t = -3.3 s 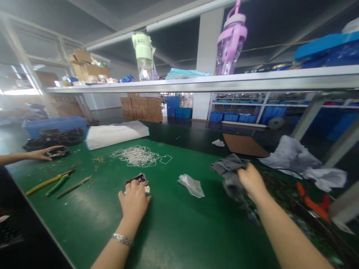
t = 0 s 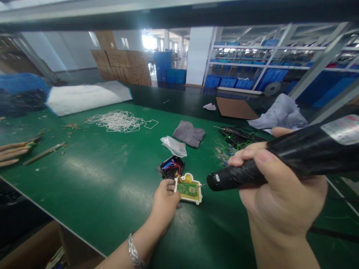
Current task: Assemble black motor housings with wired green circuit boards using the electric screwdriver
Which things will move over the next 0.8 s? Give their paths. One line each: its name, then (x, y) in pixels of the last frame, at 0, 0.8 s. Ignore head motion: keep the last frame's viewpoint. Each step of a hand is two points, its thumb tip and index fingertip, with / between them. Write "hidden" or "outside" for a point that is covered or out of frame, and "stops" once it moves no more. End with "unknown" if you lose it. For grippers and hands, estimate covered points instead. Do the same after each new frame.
black electric screwdriver: (292, 155) (234, 136)
left hand: (179, 194)/(175, 183) (176, 190)/(179, 189)
right hand: (254, 151)/(279, 130) (201, 144)/(211, 144)

